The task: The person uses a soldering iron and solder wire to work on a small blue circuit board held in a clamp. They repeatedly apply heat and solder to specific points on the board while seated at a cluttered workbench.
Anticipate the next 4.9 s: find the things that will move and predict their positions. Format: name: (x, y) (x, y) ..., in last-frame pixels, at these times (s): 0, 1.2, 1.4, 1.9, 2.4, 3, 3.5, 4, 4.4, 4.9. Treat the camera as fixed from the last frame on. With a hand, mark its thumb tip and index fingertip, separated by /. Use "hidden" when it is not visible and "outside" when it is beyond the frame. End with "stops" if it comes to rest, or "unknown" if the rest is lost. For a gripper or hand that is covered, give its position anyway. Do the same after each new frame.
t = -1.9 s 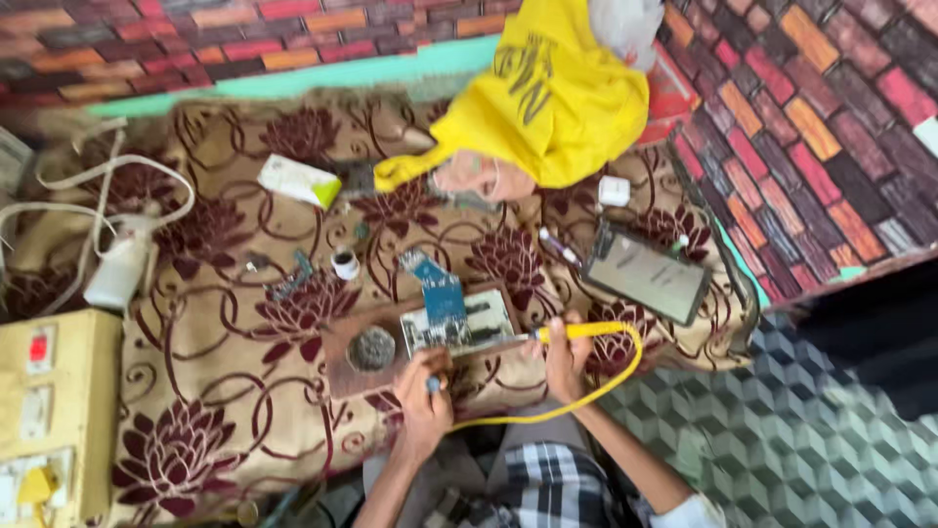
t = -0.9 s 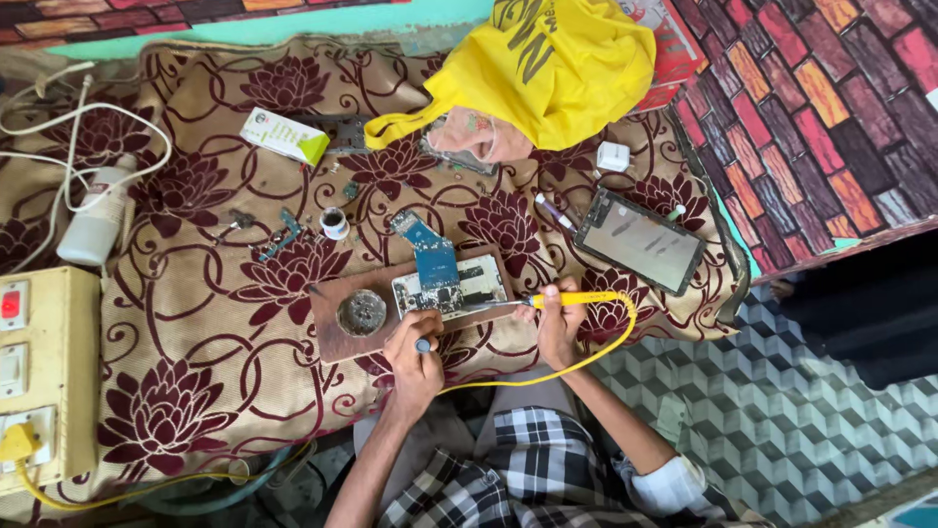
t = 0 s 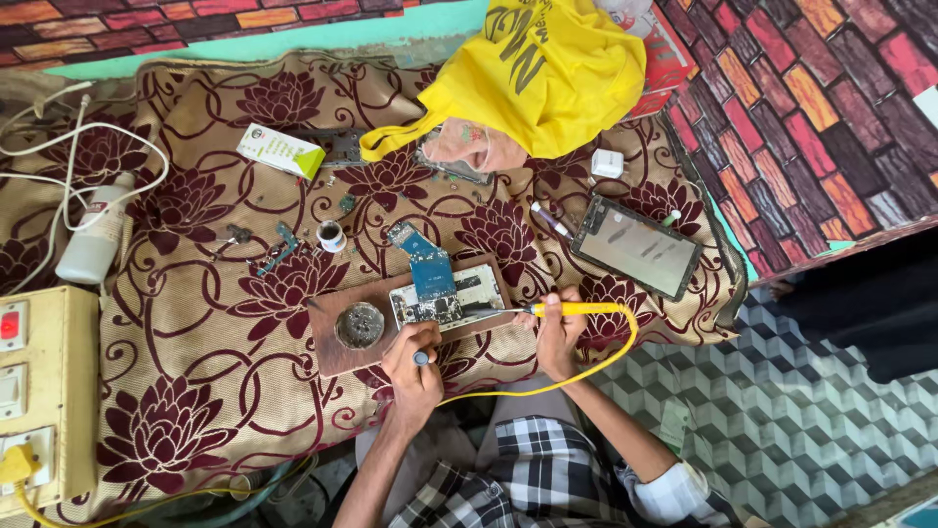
yellow soldering iron: (553, 309) (489, 230) (471, 227) (460, 223) (477, 247) (471, 241) (562, 266) (557, 315) stops
right hand: (550, 297)/(548, 306) (464, 247)/(483, 257) (451, 244)/(472, 251) (441, 242)/(460, 246) (453, 256)/(472, 257) (456, 249)/(476, 256) (557, 253)/(549, 270) (554, 305)/(554, 314) stops

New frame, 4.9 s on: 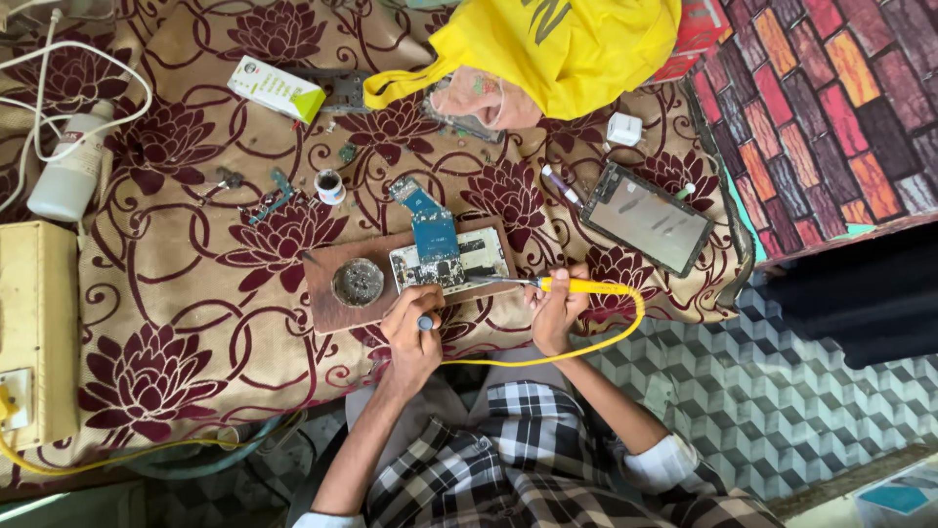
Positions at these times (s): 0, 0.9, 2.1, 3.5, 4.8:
yellow soldering iron: (561, 285) (561, 282) (559, 286) (522, 232) (465, 186)
right hand: (561, 272)/(561, 280) (561, 275)/(561, 282) (560, 274)/(557, 281) (506, 221)/(522, 241) (447, 210)/(475, 205)

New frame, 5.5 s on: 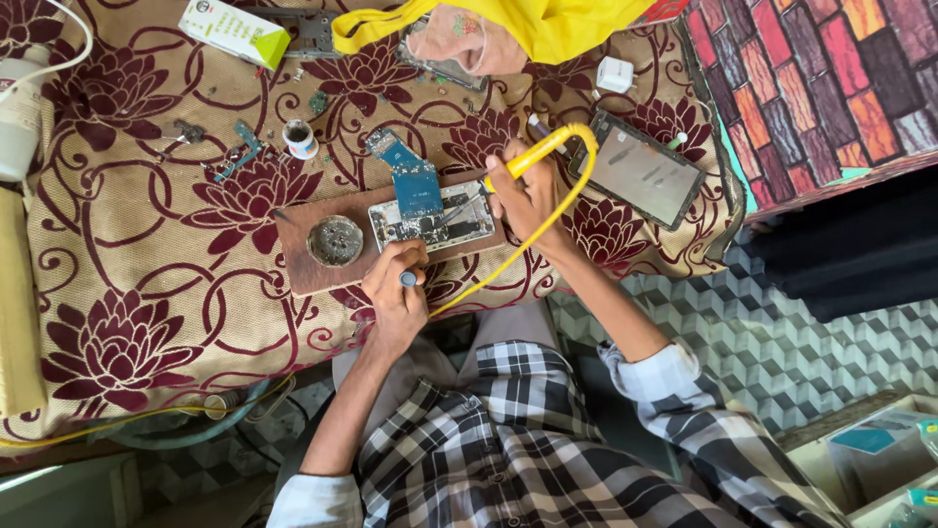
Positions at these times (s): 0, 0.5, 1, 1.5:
right hand: (489, 162)/(505, 184) (505, 160)/(516, 184) (489, 158)/(503, 183) (509, 163)/(517, 189)

